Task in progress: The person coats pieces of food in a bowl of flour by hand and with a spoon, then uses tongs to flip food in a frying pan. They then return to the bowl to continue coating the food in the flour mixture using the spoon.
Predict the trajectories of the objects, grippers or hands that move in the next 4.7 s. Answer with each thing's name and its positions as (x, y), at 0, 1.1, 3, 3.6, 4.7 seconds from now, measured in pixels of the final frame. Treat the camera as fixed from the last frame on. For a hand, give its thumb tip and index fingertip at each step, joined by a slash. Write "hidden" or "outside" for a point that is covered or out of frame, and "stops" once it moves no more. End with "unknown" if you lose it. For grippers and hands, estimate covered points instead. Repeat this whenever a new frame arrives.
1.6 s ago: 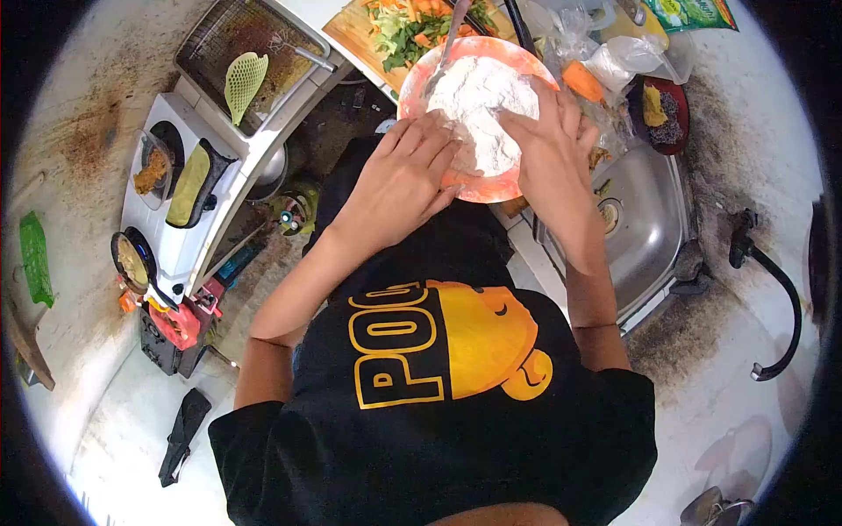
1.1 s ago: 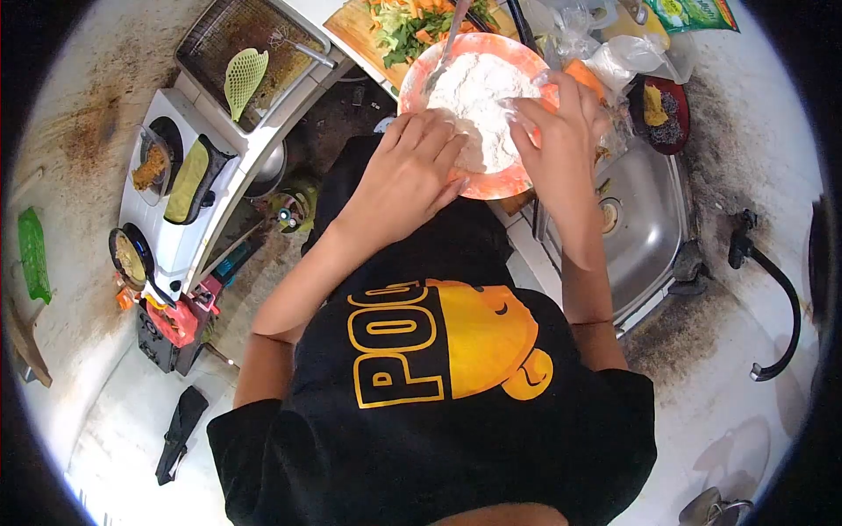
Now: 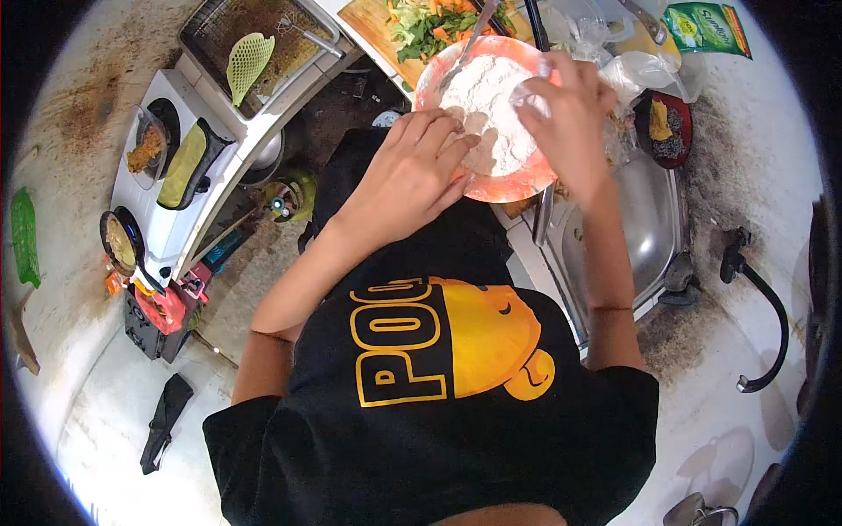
crumpled clear plastic wrapper: (618, 131) (618, 131) (618, 131) (635, 157) (628, 132)
left hand: (463, 177)/(476, 138) (467, 39)/(554, 68) (702, 350)/(712, 339) (629, 169)/(644, 149) (357, 82)/(369, 70)
right hand: (524, 109)/(525, 98) (522, 111)/(517, 91) (641, 252)/(665, 246) (632, 187)/(662, 169) (501, 94)/(508, 77)

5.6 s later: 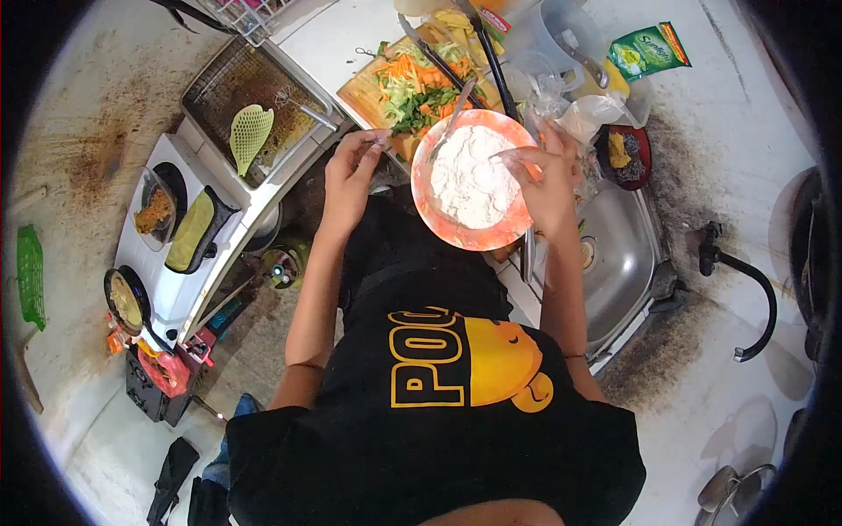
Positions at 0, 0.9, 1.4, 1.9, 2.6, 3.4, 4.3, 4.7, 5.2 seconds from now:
left hand: (375, 147)/(384, 136) (378, 150)/(385, 133) (389, 141)/(396, 126) (389, 143)/(396, 128) (425, 132)/(475, 125) (437, 124)/(509, 128) (318, 124)/(348, 97) (365, 137)/(385, 114) (341, 143)/(360, 121)
right hand: (503, 165)/(501, 156) (531, 176)/(522, 165) (535, 192)/(534, 177) (522, 187)/(530, 173) (512, 182)/(510, 171) (519, 180)/(512, 166) (615, 244)/(618, 244) (489, 185)/(482, 157) (497, 199)/(491, 176)

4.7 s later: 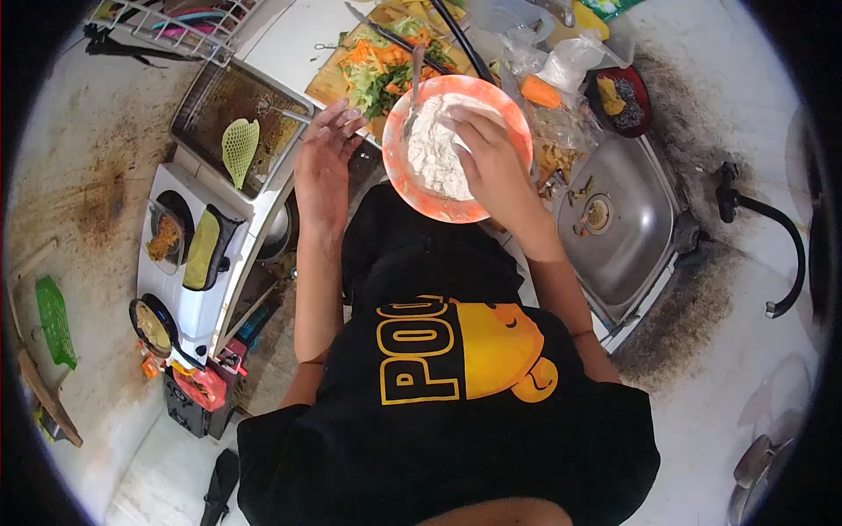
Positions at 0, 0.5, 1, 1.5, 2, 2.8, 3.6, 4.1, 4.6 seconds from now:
left hand: (321, 129)/(342, 102) (301, 140)/(321, 114) (317, 137)/(336, 113) (306, 148)/(322, 124) (304, 149)/(322, 126) (305, 143)/(324, 121) (317, 135)/(335, 112) (305, 150)/(321, 127) (305, 149)/(320, 126)
right hand: (463, 152)/(450, 124) (476, 165)/(465, 142) (490, 166)/(477, 145) (440, 140)/(438, 125) (451, 131)/(450, 122) (486, 135)/(481, 136) (504, 170)/(506, 152) (469, 169)/(470, 154) (469, 159)/(468, 146)

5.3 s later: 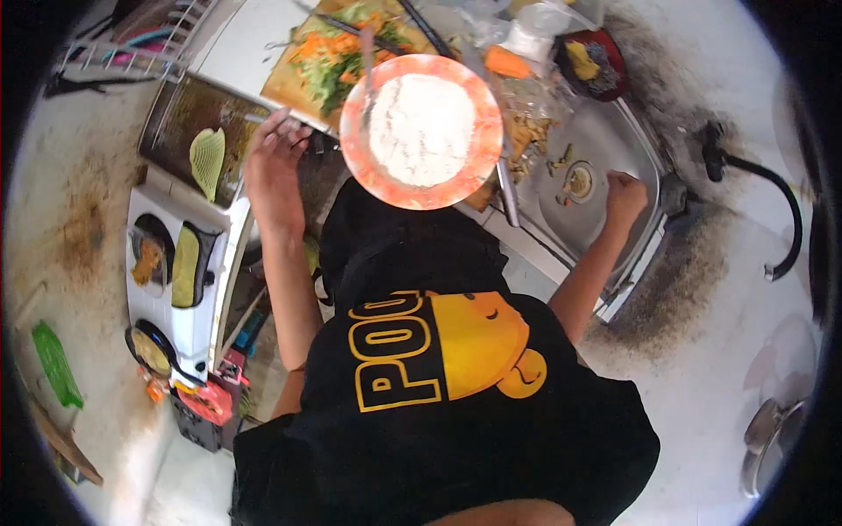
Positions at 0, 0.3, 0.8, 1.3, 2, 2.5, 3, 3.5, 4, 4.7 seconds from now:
left hand: (269, 140)/(286, 112) (267, 137)/(281, 109) (303, 129)/(315, 105) (287, 144)/(300, 122) (292, 135)/(309, 112) (293, 137)/(310, 114) (300, 137)/(314, 115) (299, 145)/(312, 122) (295, 143)/(309, 122) (289, 146)/(303, 124)
right hand: (612, 169)/(615, 170) (624, 175)/(627, 183) (467, 145)/(471, 112) (428, 156)/(429, 127) (426, 190)/(412, 165) (429, 149)/(417, 120) (444, 148)/(429, 120) (468, 153)/(447, 141) (457, 106)/(461, 94) (422, 122)/(423, 100)

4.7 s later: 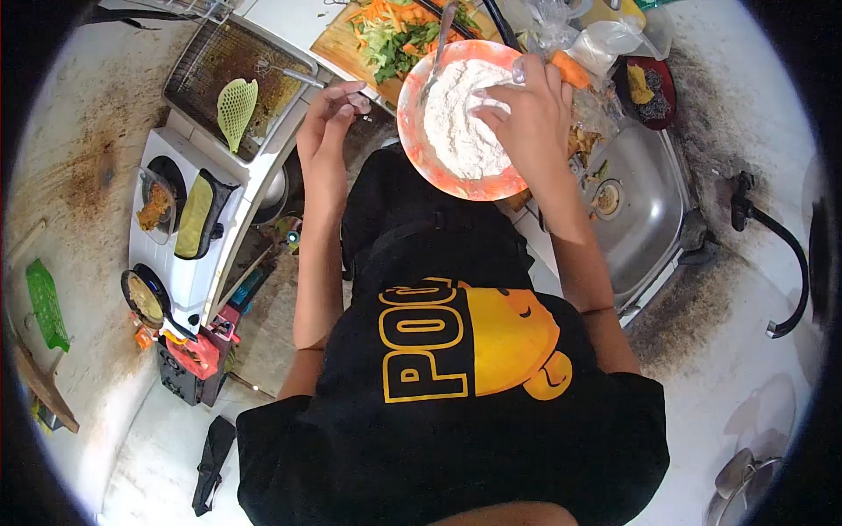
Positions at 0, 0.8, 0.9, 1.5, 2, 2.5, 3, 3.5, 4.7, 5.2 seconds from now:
metal spoon: (438, 55) (443, 51) (446, 50) (500, 61) (556, 100) (566, 109) (570, 113) (566, 138) (529, 123) (530, 130)
left hand: (344, 106)/(361, 87) (335, 109)/(353, 90) (337, 108)/(355, 88) (361, 112)/(370, 78) (454, 160)/(473, 131) (465, 167)/(484, 130) (496, 194)/(508, 152) (474, 196)/(483, 173) (389, 141)/(395, 121) (384, 138)/(390, 118)
right hand: (483, 110)/(490, 89) (452, 45)/(447, 35) (463, 39)/(455, 27) (542, 43)/(555, 18) (603, 88)/(625, 78) (619, 96)/(640, 88) (624, 102)/(645, 87) (610, 133)/(630, 122) (559, 130)/(576, 134) (575, 131)/(589, 128)

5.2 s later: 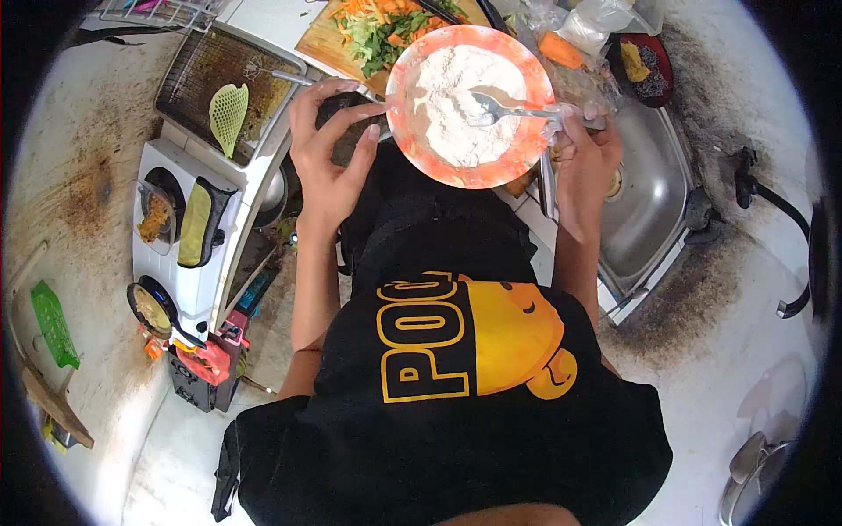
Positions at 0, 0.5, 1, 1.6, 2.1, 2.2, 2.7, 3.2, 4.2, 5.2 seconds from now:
metal spoon: (524, 113) (674, 192) (637, 200) (590, 137) (543, 108) (539, 109) (539, 110) (659, 201) (549, 89) (564, 126)
left hand: (373, 131)/(377, 110) (375, 120)/(383, 100) (393, 104)/(404, 86) (421, 110)/(432, 93) (416, 123)/(421, 95) (417, 121)/(423, 94) (397, 120)/(406, 91) (412, 108)/(421, 85) (448, 121)/(458, 85) (442, 126)/(453, 99)
right hand: (571, 111)/(585, 107) (686, 222)/(688, 221) (646, 216)/(653, 217) (629, 155)/(642, 164) (572, 126)/(584, 133) (570, 125)/(583, 130) (586, 121)/(600, 125) (668, 227)/(668, 231) (587, 109)/(577, 98) (596, 156)/(590, 149)

